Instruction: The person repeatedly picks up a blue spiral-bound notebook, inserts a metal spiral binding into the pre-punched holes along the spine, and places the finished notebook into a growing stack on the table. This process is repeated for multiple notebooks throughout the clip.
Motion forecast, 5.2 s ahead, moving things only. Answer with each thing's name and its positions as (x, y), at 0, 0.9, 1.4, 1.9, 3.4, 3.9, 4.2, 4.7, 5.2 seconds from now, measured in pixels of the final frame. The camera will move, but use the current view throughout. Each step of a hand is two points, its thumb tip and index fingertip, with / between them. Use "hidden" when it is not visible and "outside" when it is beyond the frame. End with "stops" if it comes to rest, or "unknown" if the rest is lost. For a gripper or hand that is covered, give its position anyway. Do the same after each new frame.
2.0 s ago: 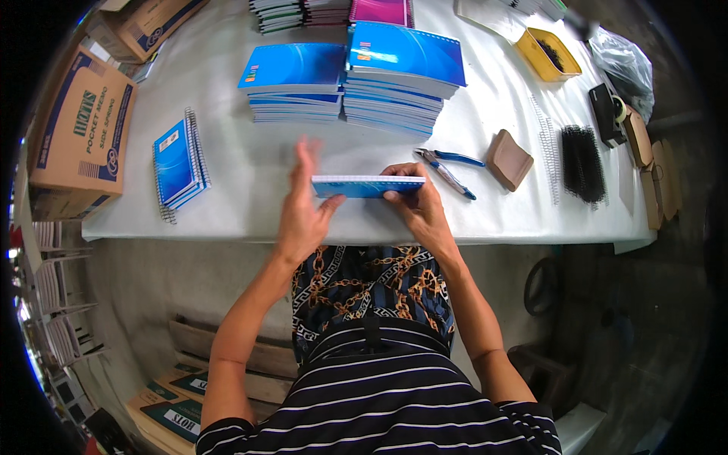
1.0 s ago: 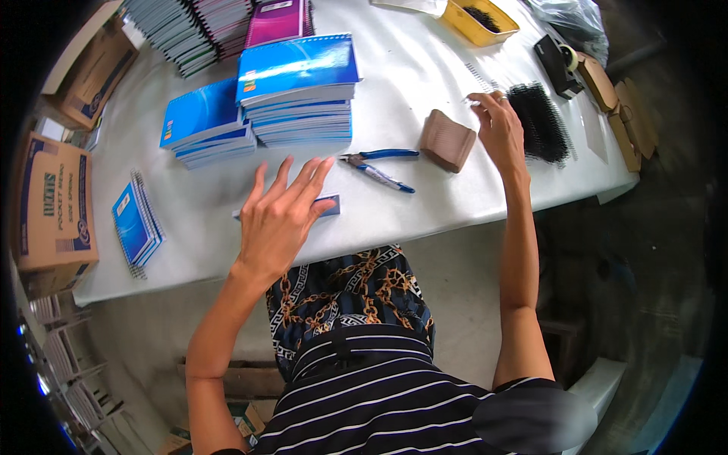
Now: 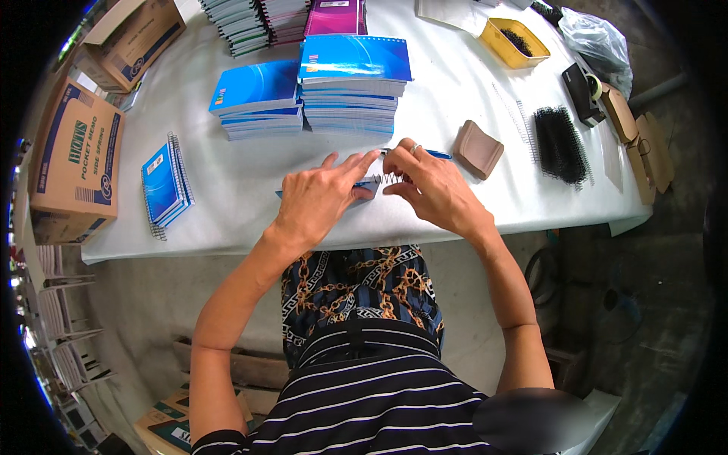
blue notebook: (328, 191) (323, 201) (322, 206) (332, 193) (372, 177) (378, 179) (369, 175) (363, 172) (324, 164)
metal spiral coil: (409, 180) (410, 201) (410, 215) (390, 201) (393, 172) (385, 172) (376, 167) (370, 160) (340, 155)
curved brown block: (478, 149) (478, 149) (383, 192) (376, 172) (389, 154) (442, 137) (469, 130) stops
blue-handled pliers: (415, 158) (415, 158) (415, 158) (415, 158) (415, 158) (415, 158) (415, 158) (407, 209) (347, 214)
left hand: (365, 194)/(377, 151) (361, 206)/(376, 177) (347, 214)/(354, 165) (350, 203)/(348, 153) (357, 180)/(336, 123) (357, 180)/(351, 136) (351, 185)/(360, 145) (357, 182)/(358, 144) (312, 195)/(320, 139)
right hand: (391, 185)/(393, 171) (400, 186)/(405, 173) (402, 191)/(384, 172) (400, 177)/(371, 165) (401, 158)/(377, 148) (444, 148)/(428, 127) (426, 159)/(417, 139) (401, 205)/(401, 179) (347, 223)/(343, 200)

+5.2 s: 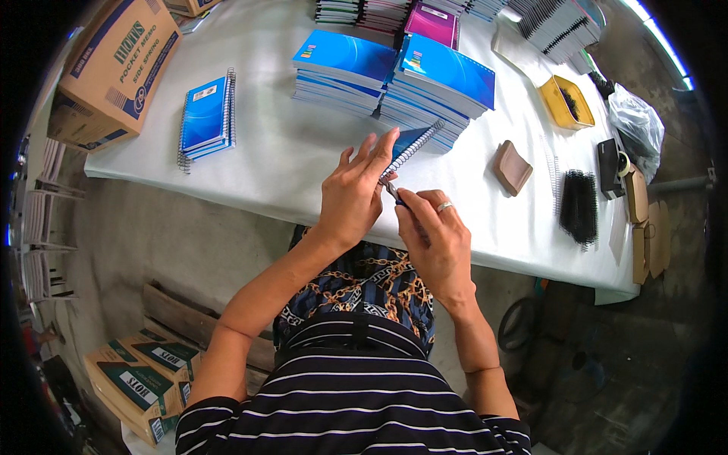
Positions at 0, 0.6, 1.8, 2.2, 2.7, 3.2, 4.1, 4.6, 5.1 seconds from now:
blue notebook: (392, 154) (203, 91) (203, 110) stops
blue notebook: (346, 57) (346, 57) (382, 176) (380, 171) (367, 170) (372, 175) (373, 174) (367, 194) (370, 192)
metal spiral coil: (411, 150) (221, 77) (226, 102) stops
metal spiral coil: hidden hidden hidden hidden (542, 159) (479, 176) (457, 190) (454, 222) (437, 212)
curved brown block: (512, 168) (512, 168) (512, 168) (512, 168) (512, 168) (512, 168) (512, 168) (512, 168) (435, 190)
blue-handled pliers: (405, 206) (423, 163) (434, 161) stops
left hand: (362, 178)/(394, 129) (224, 116)/(214, 76) (362, 179)/(376, 115) (402, 181)/(421, 123) (393, 181)/(421, 149) (400, 185)/(423, 154) (406, 182)/(420, 151) (400, 208)/(413, 178) (384, 200)/(404, 156)
right hand: (396, 215)/(399, 192) (426, 169)/(429, 153) (400, 191)/(411, 168) (393, 189)/(395, 170) (541, 154)/(548, 152) (471, 176)/(470, 160) (435, 190)/(434, 182) (458, 196)/(462, 185) (448, 197)/(425, 181)

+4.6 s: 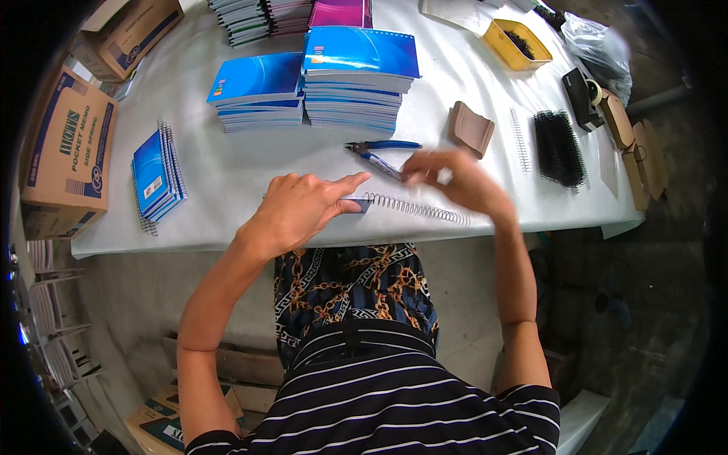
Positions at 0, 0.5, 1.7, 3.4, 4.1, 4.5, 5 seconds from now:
blue notebook: (318, 206) (319, 203) (334, 177) (338, 182) (330, 184) (299, 188) (298, 177)
metal spiral coil: (416, 208) (393, 204) (390, 179) (348, 173) (347, 175) (305, 181) (311, 171)
curved brown block: (470, 129) (380, 184) (379, 161) (465, 144) stops
blue-handled pliers: (381, 154) (381, 154) (381, 154) (381, 154) (381, 154) (385, 148) (348, 224)
left hand: (355, 210)/(362, 175) (338, 206)/(344, 156) (338, 184)/(293, 111) (325, 186)/(319, 131) (324, 190)/(334, 147) (302, 208)/(291, 163) (311, 197)/(296, 154)
right hand: (416, 178)/(417, 165) (396, 187)/(375, 174) (389, 164)/(371, 155) (346, 183)/(345, 166) (346, 180)/(343, 169) (378, 167)/(395, 141) (352, 250)/(332, 207)

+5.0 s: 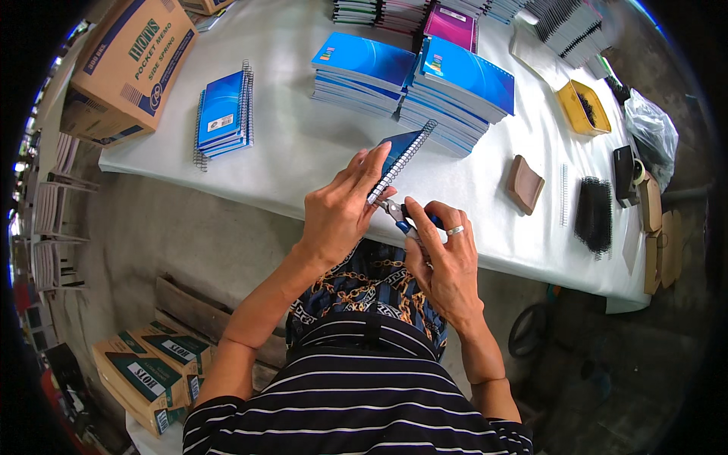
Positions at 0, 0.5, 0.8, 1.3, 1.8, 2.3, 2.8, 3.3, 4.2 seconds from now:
blue notebook: (389, 163) (286, 132) (213, 92) (215, 115) (218, 109) stops
blue notebook: (364, 59) (364, 59) (364, 59) (364, 59) (364, 59) (362, 56) (360, 149) (395, 186) (388, 184)
metal spiral coil: (403, 162) (299, 127) (217, 80) (197, 136) (197, 134) hidden hidden hidden hidden
metal spiral coil: (564, 195) (564, 195) (564, 195) (564, 195) (564, 195) (564, 195) (564, 195) (564, 195) (560, 178)
blue-handled pliers: (412, 222) (431, 179) (453, 167) stops
left hand: (383, 186)/(389, 142) (300, 152)/(285, 108) (189, 123)/(203, 63) (219, 111)/(213, 84) (240, 71)/(234, 52) (233, 72)/(229, 49) (338, 126)/(361, 107) (381, 188)/(371, 113) (420, 197)/(447, 160)
right hand: (407, 247)/(407, 201) (430, 189)/(424, 171) (356, 155)/(385, 82) (248, 145)/(235, 128) (240, 180)/(227, 167) (353, 76)/(348, 49) (374, 181)/(392, 133) (407, 195)/(421, 183) (557, 169)/(560, 164)

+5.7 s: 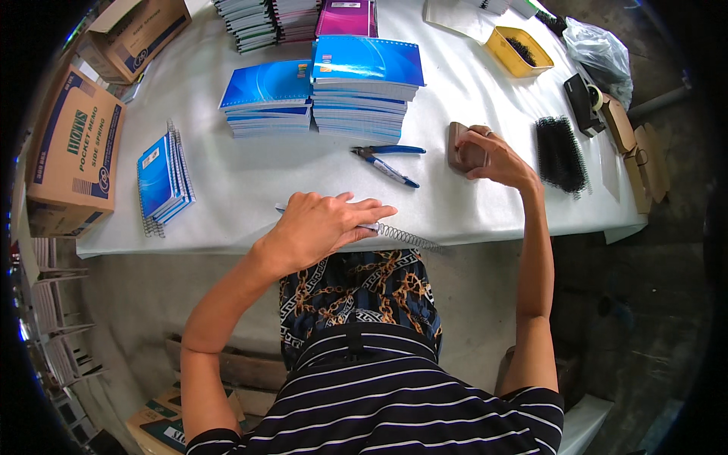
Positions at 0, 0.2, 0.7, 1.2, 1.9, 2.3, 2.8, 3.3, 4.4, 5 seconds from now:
blue notebook: (328, 220) (325, 224) (312, 211) (339, 197) (346, 194) (345, 193) (317, 185) (288, 185) (145, 158) (151, 177)
metal spiral coil: (400, 235) (412, 225) (400, 219) (386, 202) (368, 193) (357, 190) (319, 175) (308, 179) (155, 144) (166, 166)
curved brown block: (468, 149) (410, 193) (380, 200) (370, 178) (363, 168) (349, 170) (458, 136) (463, 141) stops
blue-handled pliers: (387, 159) (387, 159) (387, 159) (387, 159) (387, 159) (387, 159) (387, 159) (352, 224) (377, 165) (390, 161)
left hand: (371, 239)/(391, 207) (346, 231)/(362, 180) (347, 219)/(349, 168) (343, 204)/(343, 138) (336, 197)/(310, 137) (334, 195)/(301, 133) (310, 192)/(309, 157) (319, 211)/(299, 171) (170, 170)/(137, 140) (216, 193)/(212, 161)
right hand: (471, 177)/(465, 146) (434, 213)/(407, 187) (404, 207)/(375, 189) (382, 187)/(366, 172) (375, 174)/(359, 166) (355, 172)/(347, 164) (432, 149)/(441, 132) (348, 239)/(350, 210) (381, 171)/(384, 149) (281, 114)/(267, 98)

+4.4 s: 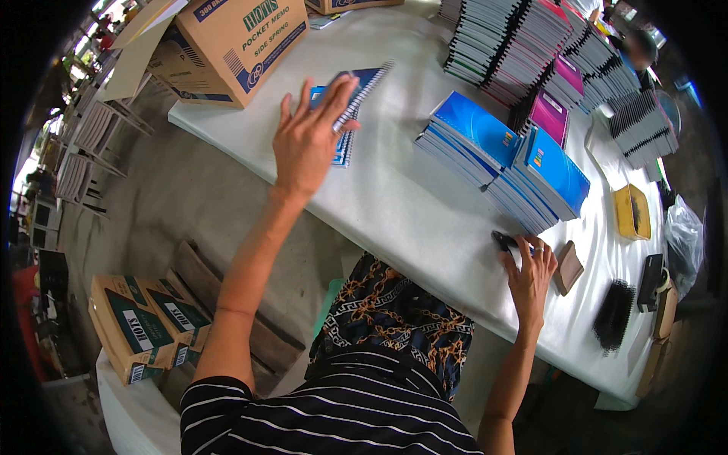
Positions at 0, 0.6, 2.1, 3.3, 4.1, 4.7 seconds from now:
blue notebook: (345, 97) (327, 114) stops
blue notebook: (475, 129) (475, 129) (473, 253) (473, 254) (472, 248) (467, 248)
metal spiral coil: (364, 94) (350, 118) stops
metal spiral coil: hidden hidden hidden (622, 316) (529, 282) (531, 286)
left hand: (356, 126)/(355, 77) (394, 182)/(399, 151) (450, 247)/(453, 188) (487, 265)/(514, 241) (491, 268)/(516, 239) (482, 269)/(506, 244)
right hand: (507, 254)/(519, 239) (471, 158)/(471, 138) (474, 260)/(493, 254) (628, 289)/(630, 293) (511, 276)/(514, 267) (509, 276)/(516, 268)

